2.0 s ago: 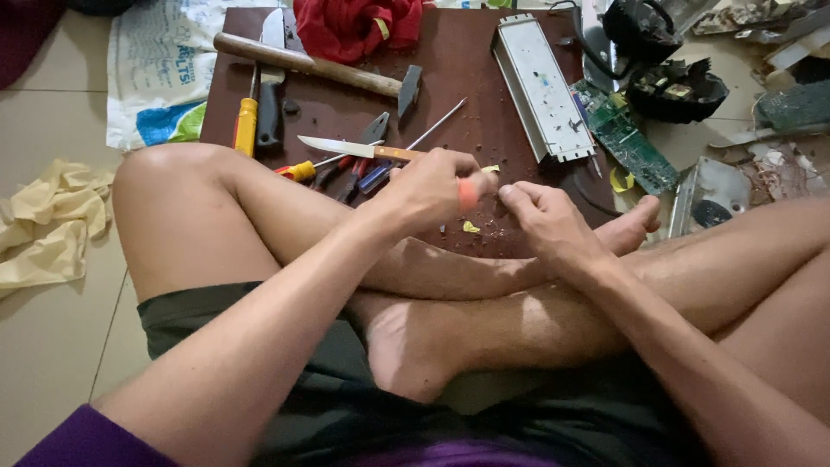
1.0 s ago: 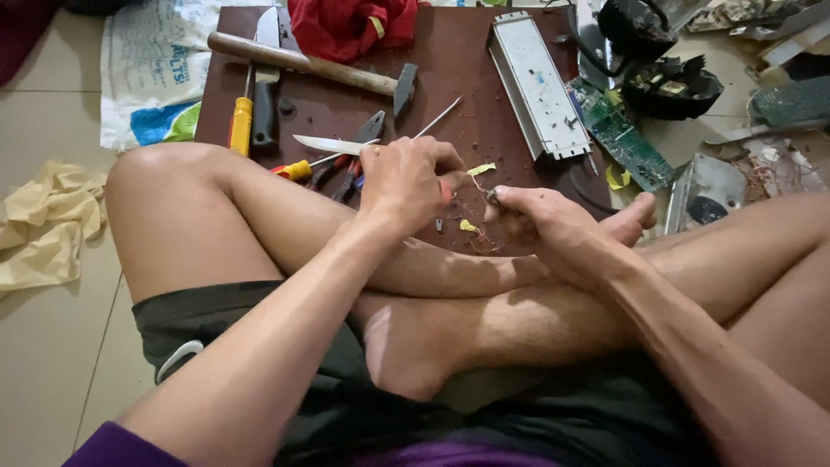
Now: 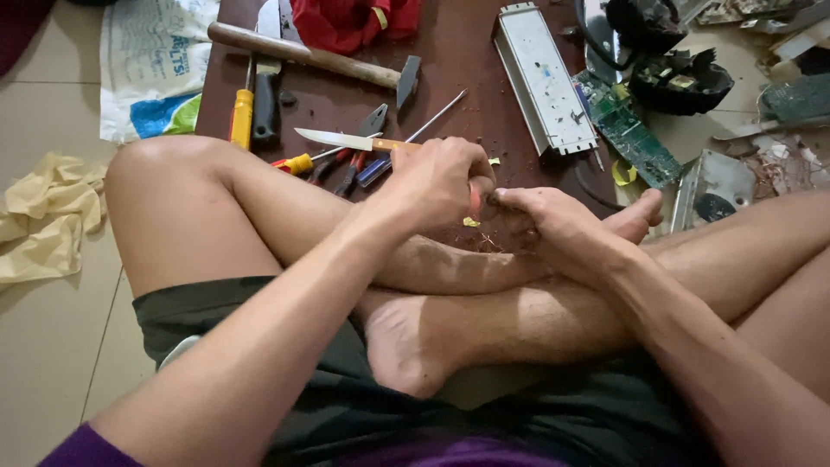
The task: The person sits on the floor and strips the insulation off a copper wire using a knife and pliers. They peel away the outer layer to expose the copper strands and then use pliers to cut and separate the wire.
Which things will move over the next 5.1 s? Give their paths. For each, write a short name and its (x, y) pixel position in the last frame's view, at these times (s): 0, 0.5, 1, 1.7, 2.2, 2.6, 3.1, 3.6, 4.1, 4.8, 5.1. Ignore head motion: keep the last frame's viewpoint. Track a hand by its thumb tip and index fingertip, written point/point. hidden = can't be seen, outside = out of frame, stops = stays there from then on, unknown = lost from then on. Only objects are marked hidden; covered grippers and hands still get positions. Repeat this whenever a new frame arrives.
small coil with copper wire: (493, 197) (493, 204) (500, 197) (508, 188) (487, 200) (497, 190) (501, 184) (498, 186) (500, 189) (500, 191) (514, 182)
left hand: (479, 187)/(484, 190) (473, 191)/(484, 205) (495, 207)/(490, 217) (485, 203)/(485, 204) (481, 192)/(477, 195) (478, 217)/(471, 227) (473, 202)/(457, 213) (470, 195)/(457, 212) (472, 198)/(459, 213) (468, 199)/(455, 215) (472, 189)/(460, 209)
right hand: (494, 192)/(482, 202) (497, 215)/(487, 229) (494, 199)/(490, 209) (492, 190)/(483, 200) (486, 201)/(487, 212) (491, 185)/(489, 198) (500, 194)/(504, 202) (500, 178)/(493, 194) (497, 179)/(500, 199) (501, 178)/(511, 188) (514, 167)/(509, 190)

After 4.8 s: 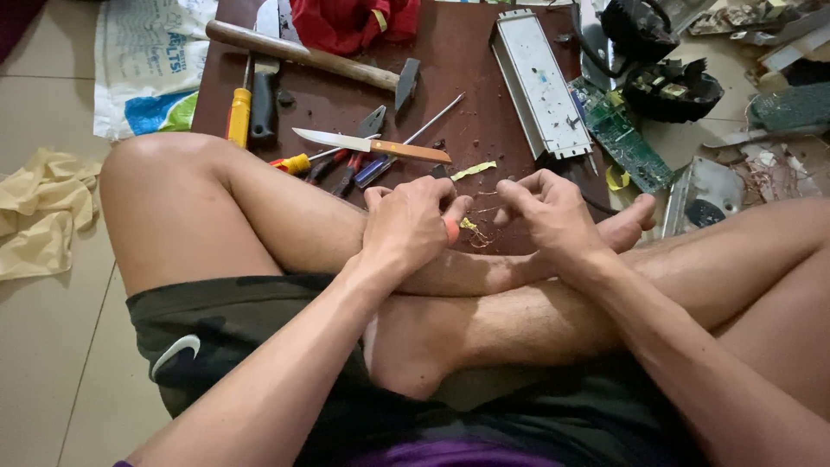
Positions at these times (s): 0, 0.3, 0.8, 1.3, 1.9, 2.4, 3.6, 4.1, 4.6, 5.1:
left hand: (466, 201)/(453, 216) (471, 191)/(458, 211) (466, 191)/(458, 182) (491, 187)/(494, 191) (504, 175)/(488, 194) (505, 182)/(499, 190) (495, 200)/(494, 191) (488, 180)/(487, 174) (493, 201)/(497, 179) (495, 204)/(498, 185)
right hand: (499, 181)/(508, 191) (512, 170)/(507, 193) (523, 162)/(504, 179) (505, 185)/(503, 182) (496, 196)/(492, 195) (509, 191)/(502, 190) (501, 200)/(502, 193) (517, 178)/(530, 165) (495, 186)/(497, 181) (503, 184)/(499, 187)

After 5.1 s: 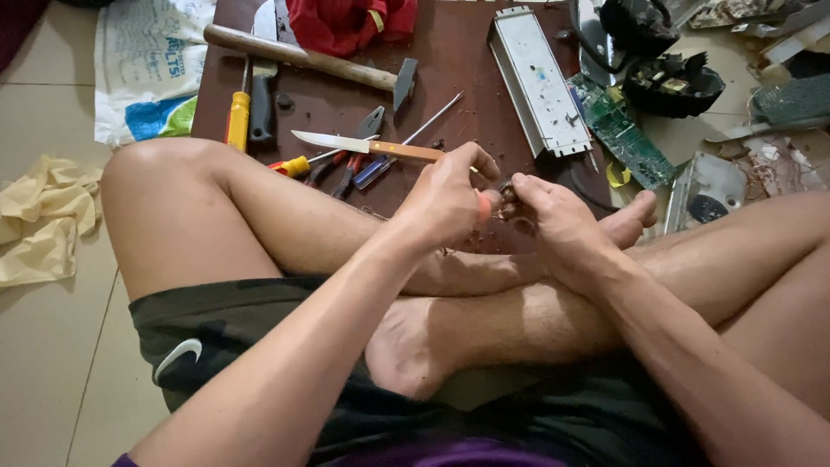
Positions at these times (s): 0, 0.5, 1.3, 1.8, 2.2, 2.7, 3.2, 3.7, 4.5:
left hand: (491, 204)/(495, 184) (498, 206)/(495, 190) (491, 183)/(491, 187) (505, 201)/(493, 197) (493, 202)/(489, 198) (493, 187)/(498, 195) (507, 203)/(509, 205) (494, 184)/(500, 177) (439, 168)/(444, 170)
right hand: (501, 183)/(496, 186) (492, 184)/(487, 181) (500, 192)/(500, 186) (513, 191)/(508, 184) (500, 192)/(494, 183) (501, 194)/(498, 185) (494, 187)/(486, 178) (509, 186)/(498, 181) (523, 184)/(517, 186)

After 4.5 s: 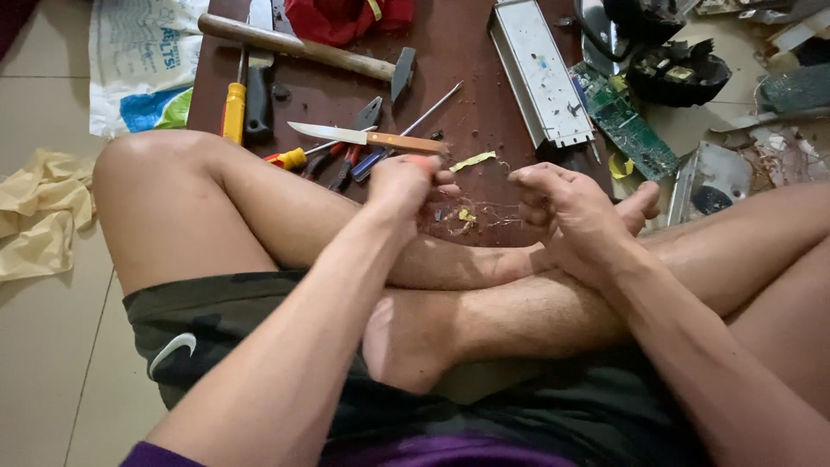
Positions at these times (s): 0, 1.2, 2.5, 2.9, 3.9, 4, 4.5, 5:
left hand: (439, 160)/(443, 162) (491, 181)/(496, 177) (493, 181)/(502, 186) (495, 171)/(492, 175) (493, 177)/(498, 179) (497, 176)/(503, 177) (489, 184)/(497, 178) (489, 181)/(497, 182)
right hand: (524, 175)/(517, 177) (498, 175)/(492, 185) (507, 171)/(505, 178) (505, 180)/(507, 175) (507, 182)/(495, 186) (501, 183)/(492, 192) (504, 188)/(500, 198) (504, 182)/(500, 199)

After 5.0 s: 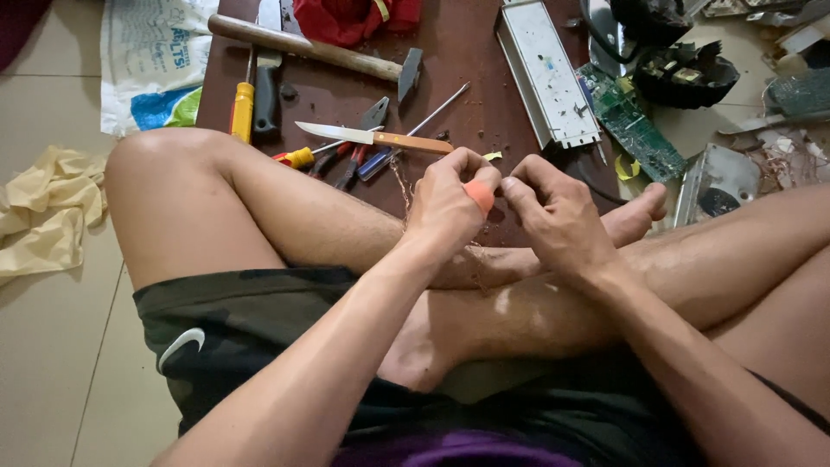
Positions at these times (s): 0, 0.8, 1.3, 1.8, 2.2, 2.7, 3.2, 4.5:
small coil with copper wire: (503, 183) (518, 169) (554, 153) (501, 171) (512, 163) (520, 144) (523, 143) (522, 154)
pliers with red and black handles: (363, 135) (363, 135) (373, 112) (371, 115) (354, 104) (454, 115) (486, 159) (492, 161)
small knife with wooden handle: (373, 136) (373, 136) (379, 131) (377, 122) (435, 82) stops
yellow-handled screwdriver: (301, 157) (301, 157) (301, 157) (272, 147) (288, 86) (285, 137) stops
left hand: (495, 181)/(503, 182) (513, 180)/(525, 183) (386, 153)/(371, 152) (364, 173)/(320, 136) (341, 116)/(317, 121) (439, 167)/(417, 161) (461, 205)/(436, 197) (467, 194)/(451, 185)
right hand: (509, 182)/(506, 199) (525, 159)/(519, 166) (562, 125)/(567, 129) (498, 182)/(494, 170) (516, 170)/(503, 176) (523, 154)/(513, 155) (526, 154)/(513, 158) (520, 167)/(513, 188)

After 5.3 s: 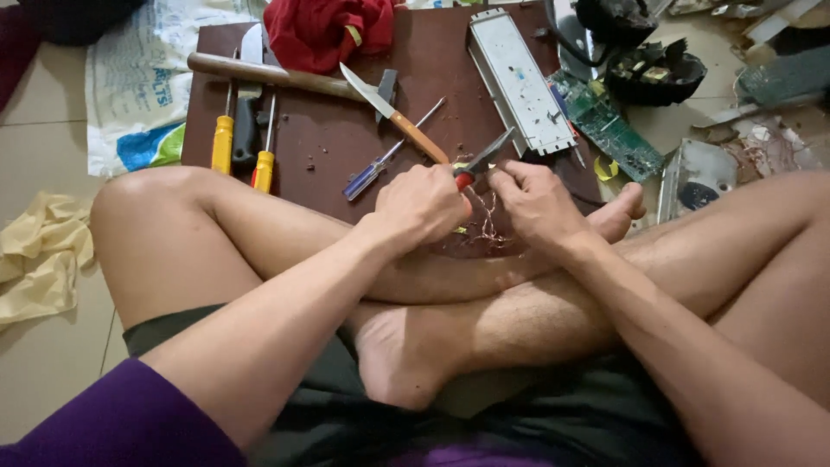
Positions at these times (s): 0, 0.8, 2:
small coil with copper wire: (493, 169) (507, 148) (500, 175)
left hand: (455, 194)/(446, 198) (455, 197)/(439, 188) (435, 199)/(439, 172)
right hand: (493, 177)/(493, 200) (507, 150)/(490, 170) (489, 183)/(491, 207)

